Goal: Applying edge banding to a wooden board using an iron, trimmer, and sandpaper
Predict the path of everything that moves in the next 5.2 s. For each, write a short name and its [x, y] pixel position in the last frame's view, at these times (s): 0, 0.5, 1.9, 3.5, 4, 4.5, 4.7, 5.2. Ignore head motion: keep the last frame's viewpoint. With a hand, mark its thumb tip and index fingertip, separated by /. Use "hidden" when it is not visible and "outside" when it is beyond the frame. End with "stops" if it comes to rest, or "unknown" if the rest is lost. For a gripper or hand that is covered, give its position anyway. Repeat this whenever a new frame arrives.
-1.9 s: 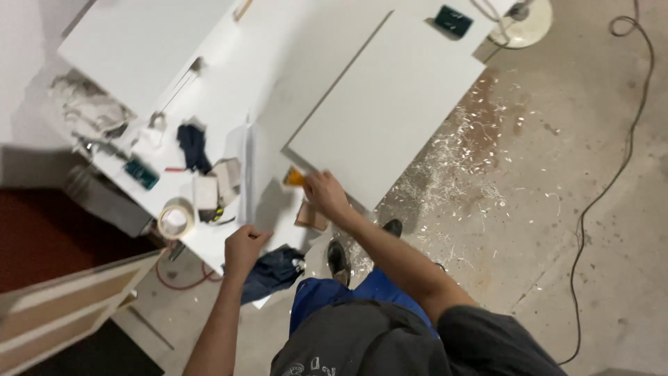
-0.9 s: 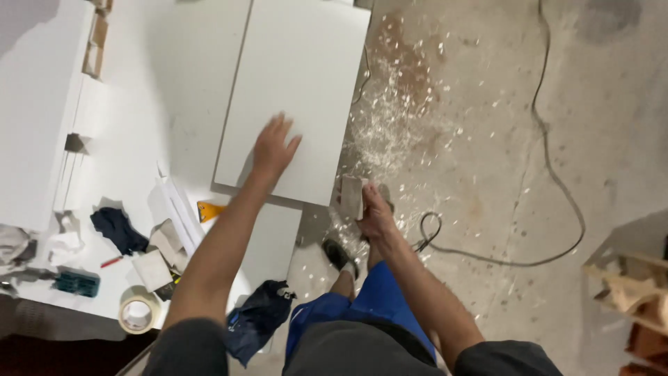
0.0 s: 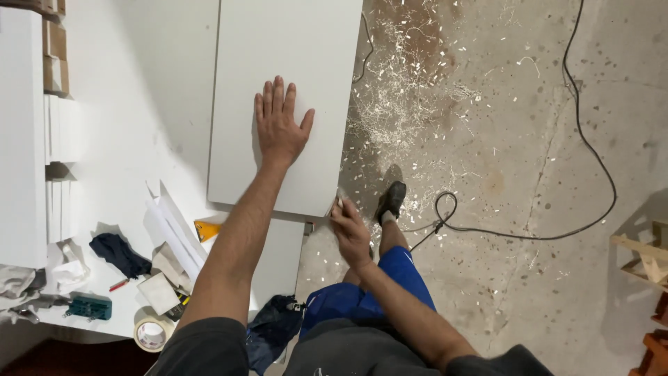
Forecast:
sanding block: [338, 207] [343, 153] outside [358, 18] [333, 176] [327, 204] [335, 148] [324, 213]
right hand: [332, 223]/[332, 216] [337, 162]/[335, 155] [358, 11]/outside [353, 22]/[349, 16] [347, 162]/[343, 157] [331, 201]/[330, 190] [330, 168]/[332, 162] [321, 221]/[319, 214]

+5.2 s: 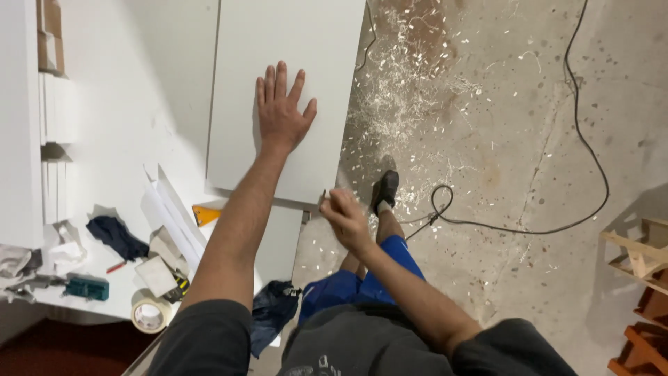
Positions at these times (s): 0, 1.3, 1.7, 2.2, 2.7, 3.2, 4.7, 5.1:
sanding block: [325, 200] [343, 169] [353, 73] [349, 49] [282, 257] [282, 242] stops
left hand: [313, 100]/[302, 71] [313, 105]/[302, 76] [314, 106]/[303, 77] [312, 109]/[302, 80] [310, 104]/[301, 77] [288, 93]/[284, 76] [292, 97]/[284, 80] [292, 96]/[284, 79]
right hand: [322, 207]/[320, 199] [331, 190]/[331, 180] [358, 81]/[350, 82] [349, 50]/[344, 44] [283, 262]/[275, 259] [305, 179]/[296, 144] [330, 206]/[337, 211] [329, 203]/[335, 204]

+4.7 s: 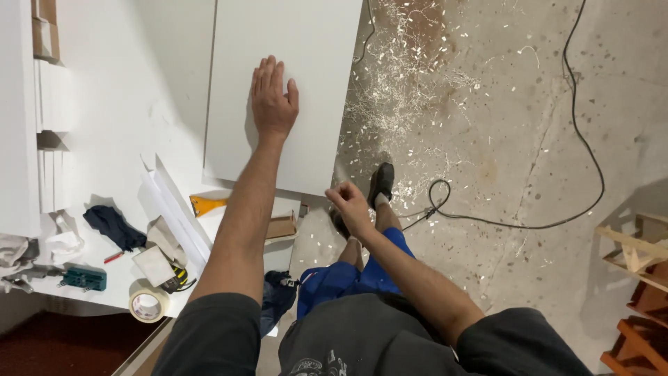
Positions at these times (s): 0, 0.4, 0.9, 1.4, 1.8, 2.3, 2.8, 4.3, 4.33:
sanding block: [280, 227] [280, 227] [274, 229] [351, 181] [343, 179] [340, 169] [331, 177] outside outside
left hand: [290, 80]/[282, 63] [290, 79]/[282, 62] [290, 80]/[280, 63] [296, 79]/[283, 62] [293, 80]/[281, 62] [295, 80]/[281, 61] [296, 80]/[282, 60] [314, 87]/[299, 54] [314, 87]/[299, 55]
right hand: [328, 191]/[336, 197] [328, 189]/[333, 189] [272, 244]/[260, 217] [359, 170]/[352, 164] [338, 192]/[339, 175] [335, 185]/[333, 175] [329, 179]/[323, 173] outside outside

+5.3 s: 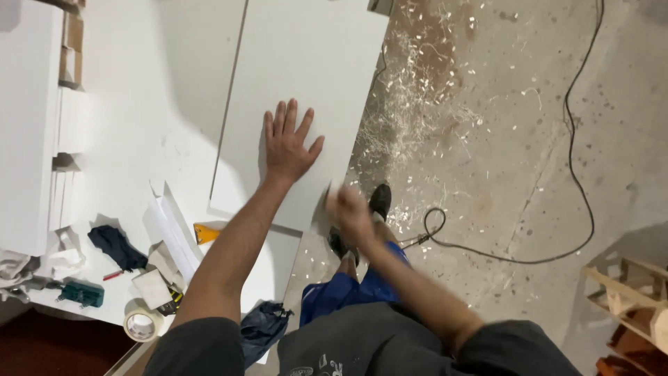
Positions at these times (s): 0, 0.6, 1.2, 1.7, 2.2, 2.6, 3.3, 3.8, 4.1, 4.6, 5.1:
white rectangular board: [299, 117] [299, 117] [299, 117] [299, 117] [299, 117] [299, 117] [299, 117] [299, 117] [299, 117] [293, 127] [345, 3]
sanding block: [333, 194] [336, 190] [282, 279] stops
left hand: [321, 138]/[311, 111] [320, 139]/[310, 114] [315, 132]/[309, 112] [309, 131]/[303, 112] [310, 132]/[303, 113] [311, 131]/[303, 112] [312, 131]/[303, 113] [312, 131]/[305, 112] [311, 130]/[303, 111] [260, 111]/[224, 107] [229, 66]/[200, 48]
right hand: [334, 191]/[334, 193] [328, 215]/[326, 210] [291, 249]/[283, 232] [335, 81]/[346, 48] [358, 36]/[380, 37] [312, 235]/[317, 231] [339, 159]/[344, 156] [381, 23]/[382, 37] [403, 37]/[380, 63] [335, 139]/[341, 140] [368, 98]/[403, 93]

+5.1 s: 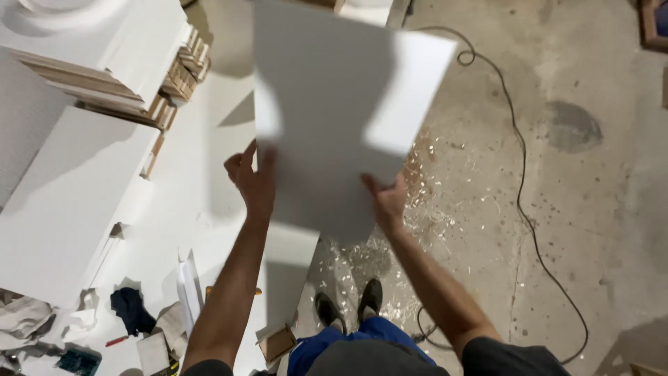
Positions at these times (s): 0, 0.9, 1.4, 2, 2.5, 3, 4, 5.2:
white rectangular board: [339, 125] [322, 201] [311, 205] stops
dark green edge trimmer: [327, 118] [327, 118] [327, 118] [327, 115] [365, 187] [342, 313] [350, 263] [338, 115]
left hand: [271, 154]/[255, 145] [285, 194]/[271, 192] [281, 204]/[259, 198] [319, 200]/[297, 182] [319, 201]/[296, 183] [319, 205]/[297, 187] [322, 207]/[306, 188] [323, 205]/[316, 187]
right hand: [353, 174]/[375, 174] [364, 195]/[363, 207] [344, 205]/[343, 215] [331, 120]/[330, 107] [363, 183]/[366, 174] [346, 302]/[346, 297] [345, 251]/[350, 254] [340, 115]/[338, 108]

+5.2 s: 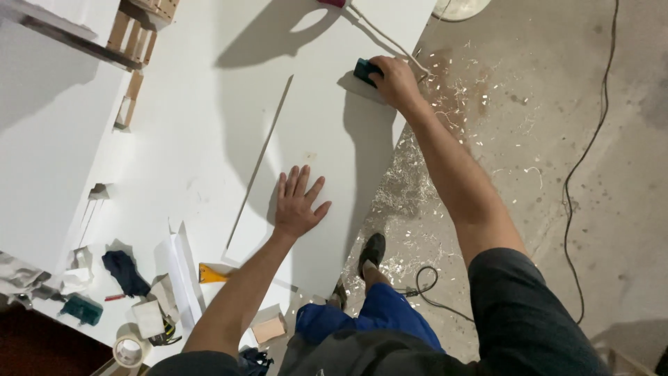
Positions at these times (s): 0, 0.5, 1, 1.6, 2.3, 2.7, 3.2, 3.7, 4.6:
sanding block: [268, 329] [268, 329] [259, 324] [353, 298] [342, 280] [337, 291] [353, 247] [388, 170] [410, 110]
right hand: [372, 72]/[370, 61] [294, 303]/[296, 291] [261, 337]/[247, 321] [367, 297]/[365, 278] [336, 283]/[338, 279] [332, 298]/[333, 290] [346, 260]/[345, 252] [375, 186]/[375, 181] [401, 124]/[401, 117]

